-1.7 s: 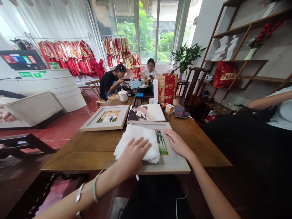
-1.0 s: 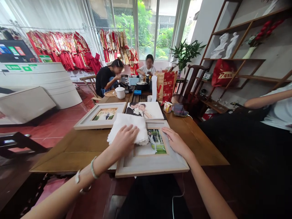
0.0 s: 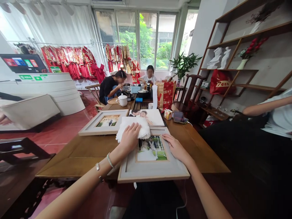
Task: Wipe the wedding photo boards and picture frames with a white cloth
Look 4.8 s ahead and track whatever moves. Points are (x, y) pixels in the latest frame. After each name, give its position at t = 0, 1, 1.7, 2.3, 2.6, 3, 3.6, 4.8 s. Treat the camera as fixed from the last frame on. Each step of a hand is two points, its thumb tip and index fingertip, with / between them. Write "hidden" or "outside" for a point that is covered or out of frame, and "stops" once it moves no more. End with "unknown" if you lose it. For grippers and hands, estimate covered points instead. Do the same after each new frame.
folded white cloth: (134, 129) (135, 133) (152, 162) (143, 133) (155, 126) (149, 141) (140, 177) (128, 163)
left hand: (133, 137)/(140, 127) (134, 143)/(142, 131) (154, 178)/(162, 159) (144, 139)/(151, 132) (153, 133)/(163, 130) (149, 155)/(158, 144) (143, 185)/(157, 167) (130, 186)/(142, 160)

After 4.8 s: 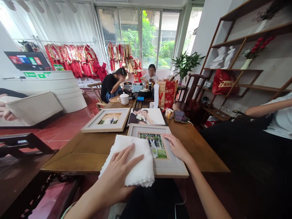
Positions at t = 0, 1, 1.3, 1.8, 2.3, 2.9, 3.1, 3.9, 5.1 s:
folded white cloth: (129, 159) (130, 145) (129, 167) (134, 123) (132, 157) (141, 131) (144, 131) (150, 144) (133, 146)
left hand: (131, 181)/(143, 157) (124, 161)/(143, 144) (124, 190)/(145, 160) (134, 132)/(142, 122) (127, 179)/(146, 157) (140, 142)/(152, 131) (145, 141)/(154, 130) (153, 153)/(161, 145) (133, 157)/(146, 153)

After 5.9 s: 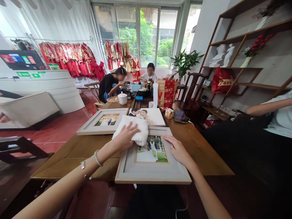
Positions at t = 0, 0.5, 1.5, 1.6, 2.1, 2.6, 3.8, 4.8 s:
folded white cloth: (131, 130) (129, 167) (133, 141) (133, 150) (134, 156) (137, 130) (149, 133) (142, 134)
left hand: (127, 141)/(140, 133) (127, 193)/(144, 164) (136, 156)/(146, 145) (135, 170)/(146, 154) (138, 175)/(150, 152) (145, 138)/(148, 128) (153, 143)/(160, 129) (145, 140)/(152, 130)
right hand: (172, 146)/(161, 137) (172, 146)/(161, 138) (172, 147)/(161, 138) (172, 146)/(161, 138) (171, 145)/(161, 138) (171, 145)/(161, 140) (171, 146)/(164, 143) (171, 145)/(163, 142)

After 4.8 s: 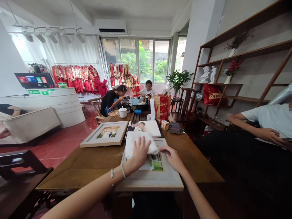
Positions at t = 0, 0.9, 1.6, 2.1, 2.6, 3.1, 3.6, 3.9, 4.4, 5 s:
folded white cloth: (141, 145) (151, 166) (132, 152) (127, 150) (128, 151) (130, 148) (128, 164) (132, 144) (130, 166) (134, 138)
left hand: (143, 150)/(150, 141) (154, 186)/(163, 171) (137, 159)/(145, 153) (125, 162)/(138, 152) (129, 165)/(138, 148) (131, 162)/(143, 151) (129, 183)/(143, 162) (134, 153)/(142, 142) (130, 188)/(146, 166) (136, 146)/(143, 135)

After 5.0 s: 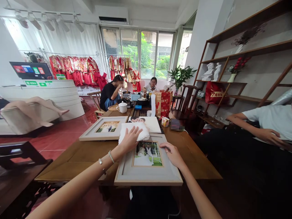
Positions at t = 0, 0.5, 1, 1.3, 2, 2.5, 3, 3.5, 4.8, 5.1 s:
folded white cloth: (134, 133) (140, 166) (144, 147) (148, 138) (154, 167) (146, 145) (153, 134) (134, 148) (131, 154) (131, 160)
left hand: (136, 141)/(143, 130) (144, 190)/(153, 164) (147, 161)/(156, 145) (150, 151)/(159, 141) (157, 175)/(170, 171) (144, 152)/(153, 146) (151, 140)/(161, 138) (137, 160)/(145, 151) (141, 172)/(149, 155) (142, 180)/(149, 157)

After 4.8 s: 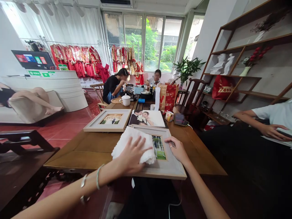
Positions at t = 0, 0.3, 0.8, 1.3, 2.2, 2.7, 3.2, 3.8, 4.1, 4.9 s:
folded white cloth: (134, 146) (134, 152) (137, 130) (135, 162) (145, 134) (151, 164) (148, 133) (153, 134) (156, 158) (153, 159)
left hand: (144, 165)/(153, 148) (145, 172)/(152, 150) (149, 138)/(148, 133) (151, 187)/(155, 160) (159, 147)/(160, 135) (174, 190)/(172, 164) (155, 147)/(164, 138) (164, 147)/(165, 143) (177, 179)/(174, 162) (158, 169)/(162, 163)
right hand: (170, 144)/(164, 142) (170, 145)/(164, 143) (171, 145)/(164, 142) (170, 145)/(164, 143) (170, 145)/(164, 142) (170, 145)/(164, 143) (170, 145)/(167, 145) stops

